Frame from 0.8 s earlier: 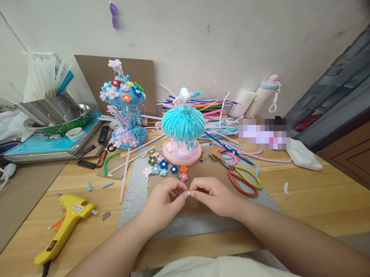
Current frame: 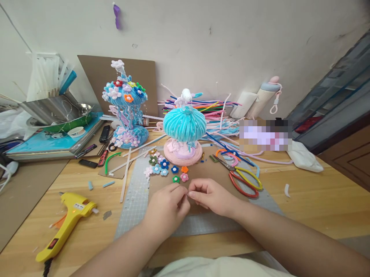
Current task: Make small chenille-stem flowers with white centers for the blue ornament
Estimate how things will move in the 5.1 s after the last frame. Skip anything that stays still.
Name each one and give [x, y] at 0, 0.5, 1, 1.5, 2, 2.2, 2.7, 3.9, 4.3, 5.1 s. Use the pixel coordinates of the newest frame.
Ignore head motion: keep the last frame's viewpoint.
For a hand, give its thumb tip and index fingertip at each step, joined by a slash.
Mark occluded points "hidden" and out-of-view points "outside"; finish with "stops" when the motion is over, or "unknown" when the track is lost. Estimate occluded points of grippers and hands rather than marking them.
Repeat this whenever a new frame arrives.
small white chenille piece: [188, 194] [190, 206] [188, 195] [188, 199] [188, 191] [188, 191] [192, 191] [193, 194] [211, 179] [232, 178]
red and yellow handled scissors: [238, 176] [238, 176] [238, 176] [238, 176] [238, 176] [238, 176] [238, 176] [236, 172] [239, 179] [247, 195]
left hand: [182, 197]/[186, 203] [189, 208]/[190, 212] [183, 198]/[185, 203] [186, 201]/[186, 207] [188, 186]/[188, 181] [190, 189]/[191, 183] [187, 189]/[190, 189] [194, 194]/[188, 199] [215, 181]/[207, 187] [231, 183]/[230, 182]
right hand: [188, 195]/[193, 199] [196, 207]/[197, 215] [188, 193]/[194, 199] [192, 199]/[195, 209] [190, 188]/[192, 197] [190, 188]/[193, 197] [189, 184]/[192, 194] [241, 175]/[239, 171] unknown

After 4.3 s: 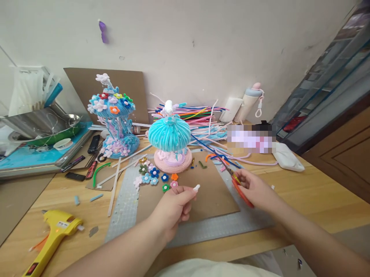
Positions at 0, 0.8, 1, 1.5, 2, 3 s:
small white chenille piece: [197, 188] [216, 186] [217, 183] [214, 171] [207, 178] hidden
red and yellow handled scissors: [226, 184] [232, 201] [232, 201] [232, 192] [232, 185] [222, 177]
left hand: [200, 190]/[193, 196] [216, 191]/[214, 190] [216, 190]/[213, 191] [215, 176]/[210, 178] [210, 177]/[204, 181] [117, 234]/[120, 242]

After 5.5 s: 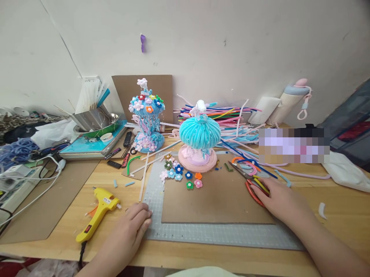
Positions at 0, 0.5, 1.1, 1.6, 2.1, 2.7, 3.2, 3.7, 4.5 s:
small white chenille piece: hidden hidden hidden [195, 210] [208, 190] [204, 190] [205, 191] [204, 192] [207, 195]
left hand: [149, 220]/[154, 219] [151, 218]/[155, 221] [150, 216]/[151, 217] [195, 209]/[195, 209] [210, 189]/[209, 193] [209, 189]/[204, 193] [208, 192]/[203, 194] [207, 192]/[203, 194] [209, 197]/[203, 198]
right hand: [252, 184]/[255, 184] [251, 184]/[255, 185] [260, 184]/[259, 180] [225, 202]/[218, 200] [211, 188]/[212, 193] [211, 192]/[208, 190] [211, 193]/[208, 194] [211, 194]/[209, 195] [211, 199]/[212, 200]

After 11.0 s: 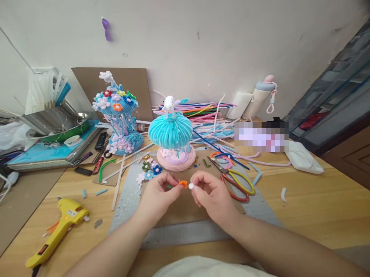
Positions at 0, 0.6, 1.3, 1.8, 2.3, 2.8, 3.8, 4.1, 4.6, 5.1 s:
small white chenille piece: [191, 186] [188, 194] [186, 197] [186, 196] [182, 191] [180, 189] [179, 191] [178, 190] [179, 191] [181, 192]
orange chenille flower: [183, 184] [181, 192] [183, 192] [183, 194] [180, 189] [180, 189] [179, 191] [177, 190] [180, 192] [181, 192]
left hand: [183, 184]/[176, 187] [186, 200]/[182, 187] [186, 202]/[182, 188] [186, 205]/[182, 193] [185, 196]/[181, 191] [178, 187]/[178, 188] [182, 188]/[179, 193] [182, 187]/[179, 193] [184, 191]/[183, 195] [181, 188]/[179, 189]
right hand: [191, 188]/[193, 188] [188, 195]/[191, 196] [191, 198]/[191, 200] [191, 199]/[190, 200] [186, 192]/[188, 195] [182, 196]/[177, 188] [186, 198]/[178, 188] [186, 192]/[184, 194] [185, 190]/[186, 197] [185, 187]/[186, 194]

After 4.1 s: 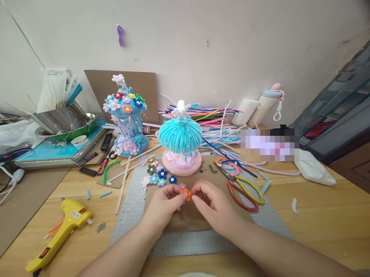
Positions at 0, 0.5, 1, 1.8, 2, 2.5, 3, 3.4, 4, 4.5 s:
orange chenille flower: [186, 195] [189, 197] [190, 197] [192, 199] [192, 199] [192, 199] [192, 196] [191, 195] [189, 198] [193, 200]
left hand: [191, 193]/[187, 198] [194, 196]/[191, 201] [191, 194]/[188, 194] [190, 203]/[189, 202] [190, 202]/[189, 202] [191, 202]/[191, 202] [192, 194]/[190, 195] [191, 194]/[192, 191] [195, 202]/[193, 195] [193, 204]/[195, 193]

